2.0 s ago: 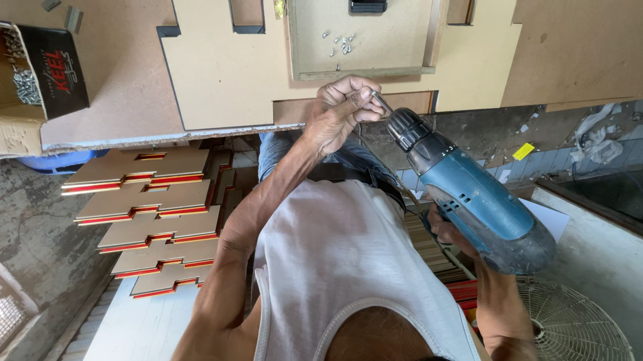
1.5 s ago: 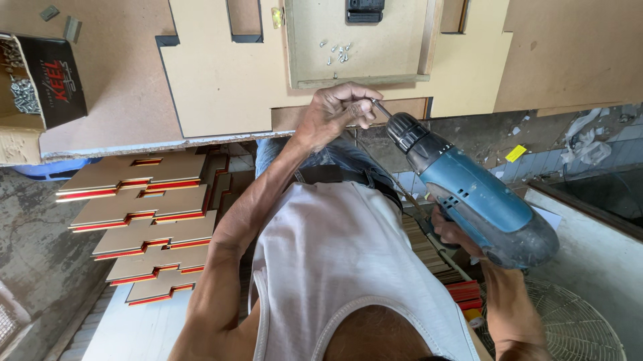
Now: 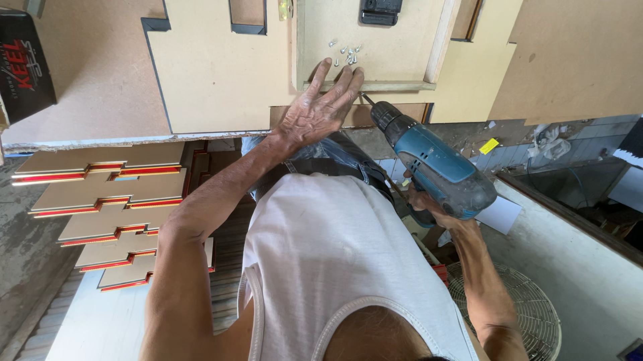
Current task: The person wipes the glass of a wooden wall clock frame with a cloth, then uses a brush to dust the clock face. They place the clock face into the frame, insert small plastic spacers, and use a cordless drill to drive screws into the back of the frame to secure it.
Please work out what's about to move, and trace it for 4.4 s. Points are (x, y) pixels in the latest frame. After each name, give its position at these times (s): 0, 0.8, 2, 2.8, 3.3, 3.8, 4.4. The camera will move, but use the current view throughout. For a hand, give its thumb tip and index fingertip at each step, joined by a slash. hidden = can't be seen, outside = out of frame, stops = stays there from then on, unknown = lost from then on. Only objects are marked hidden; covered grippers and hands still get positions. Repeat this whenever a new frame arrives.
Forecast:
blue and black power drill: (438, 165) (441, 155) (436, 158) (438, 176) (440, 179) (449, 180) (449, 184)
left hand: (333, 101)/(347, 86) (339, 106)/(352, 89) (330, 113)/(340, 103) (341, 76)/(360, 63) (336, 29)/(338, 34) (331, 25)/(334, 32) (358, 41)/(360, 35)
right hand: (406, 196)/(409, 174) (419, 192)/(421, 171) (424, 196)/(431, 180) (419, 203)/(413, 183) (420, 201)/(408, 180) (399, 195)/(413, 170) (401, 203)/(413, 176)

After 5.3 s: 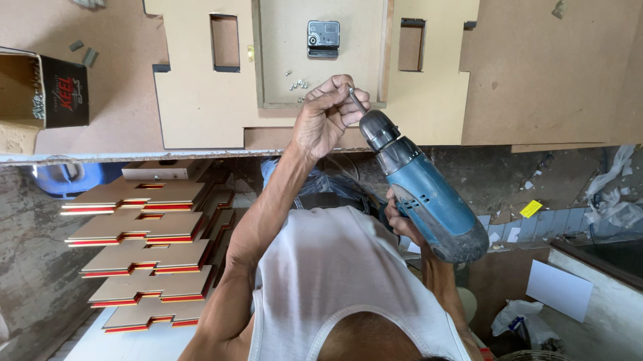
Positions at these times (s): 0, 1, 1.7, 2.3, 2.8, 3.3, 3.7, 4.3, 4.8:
blue and black power drill: (427, 194) (505, 84) outside outside outside outside outside outside outside
small silver screw: (351, 90) outside outside outside outside (346, 7) (346, 3) (348, 6) outside
left hand: (343, 85)/(349, 87) (346, 8)/(352, 2) (332, 23)/outside outside/(327, 10) (337, 28)/(337, 19) (330, 54)/(343, 28) stops
right hand: (424, 207)/(393, 194) (453, 141)/(444, 107) (438, 36)/(434, 29) (453, 42)/(445, 35) (456, 43)/(450, 36) (454, 38)/(448, 31) (450, 27)/(446, 26) (449, 35)/(444, 31) (436, 31)/(434, 26)

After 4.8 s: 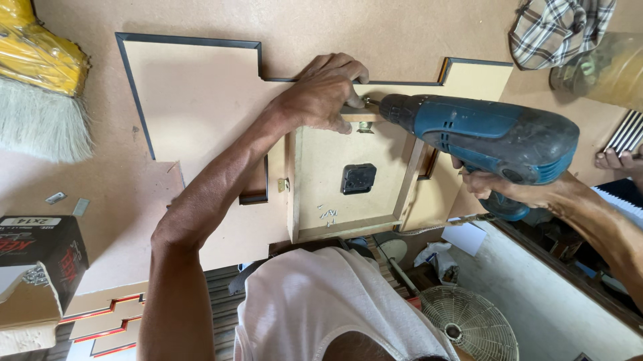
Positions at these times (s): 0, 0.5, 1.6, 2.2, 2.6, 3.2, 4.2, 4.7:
blue and black power drill: (480, 131) (473, 135) (482, 128) (470, 128) (521, 120) (530, 150) (544, 197) (504, 204)
left hand: (346, 137)/(356, 114) (347, 137)/(356, 117) (354, 135)/(355, 119) (357, 134)/(359, 118) (355, 133)/(362, 108) (352, 72)/(356, 76) (350, 57)/(360, 52) (350, 92)/(358, 90)
right hand: (462, 188)/(457, 168) (465, 196)/(461, 176) (468, 184)/(463, 163) (464, 184)/(460, 161) (490, 179)/(494, 149) (503, 203)/(496, 173) (515, 235)/(496, 202) (495, 194)/(486, 204)

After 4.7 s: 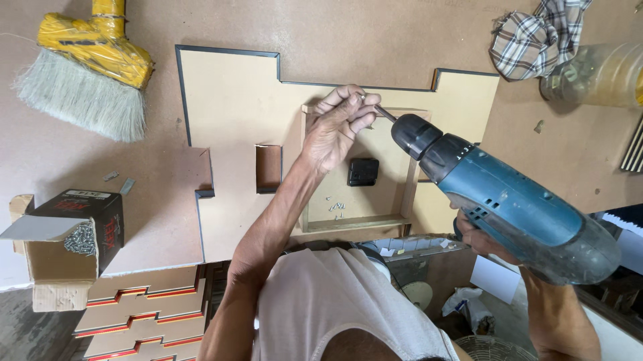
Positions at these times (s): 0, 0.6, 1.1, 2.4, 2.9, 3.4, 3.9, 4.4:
blue and black power drill: (508, 203) (506, 194) (536, 188) (500, 133) (483, 131) (482, 130) (483, 117) (473, 115)
small silver screw: (362, 96) (372, 101) (387, 105) (380, 100) (372, 110) stops
left hand: (353, 97)/(360, 95) (364, 102)/(374, 102) (381, 107)/(388, 103) (361, 146)/(370, 110) (360, 146)/(367, 121) (361, 144)/(367, 123) (360, 145)/(366, 127) (360, 146)/(363, 128)
right hand: (499, 195)/(490, 201) (516, 201)/(480, 206) (542, 209)/(513, 201) (482, 188)/(469, 162) (475, 183)/(463, 166) (474, 183)/(463, 163) (473, 171)/(470, 161) (465, 163)/(467, 157)

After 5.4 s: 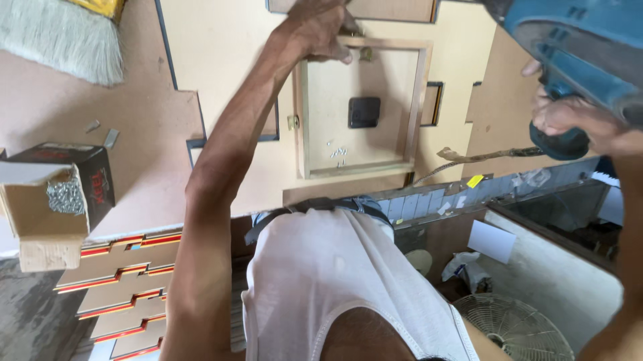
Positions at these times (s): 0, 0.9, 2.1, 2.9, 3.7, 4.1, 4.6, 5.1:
blue and black power drill: (588, 45) (471, 225) (374, 305) (390, 304) (356, 276) (344, 242) (328, 225) (326, 222)
small silver screw: hidden hidden (356, 197) (374, 217) (346, 186) (339, 167) (328, 150) (325, 147)
left hand: (346, 60)/(351, 41) (300, 116)/(306, 118) (354, 196)/(359, 194) (370, 217)/(377, 219) (345, 194)/(365, 164) (330, 183)/(357, 139) (332, 171)/(356, 136) (330, 169)/(355, 137)
right hand: (536, 117)/(528, 78) (432, 246)/(438, 219) (335, 313)/(348, 291) (355, 314)/(365, 290) (335, 284)/(327, 267) (316, 258)/(318, 236) (300, 243)/(302, 220) (300, 239)/(299, 217)

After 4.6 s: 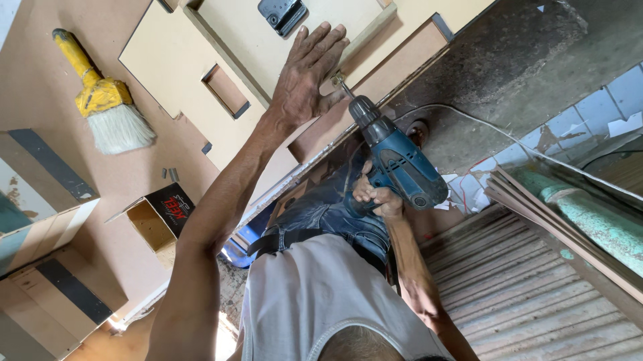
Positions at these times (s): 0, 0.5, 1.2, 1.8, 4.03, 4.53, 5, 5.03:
blue and black power drill: (402, 160) (400, 158) (401, 158) (404, 156) outside outside outside outside
left hand: (353, 98)/(343, 41) (350, 98)/(344, 43) (335, 91)/(348, 43) (332, 88)/(356, 46) unknown
right hand: (373, 194)/(367, 170) (373, 191)/(365, 168) (373, 189)/(368, 174) (376, 188)/(372, 172) outside outside outside outside

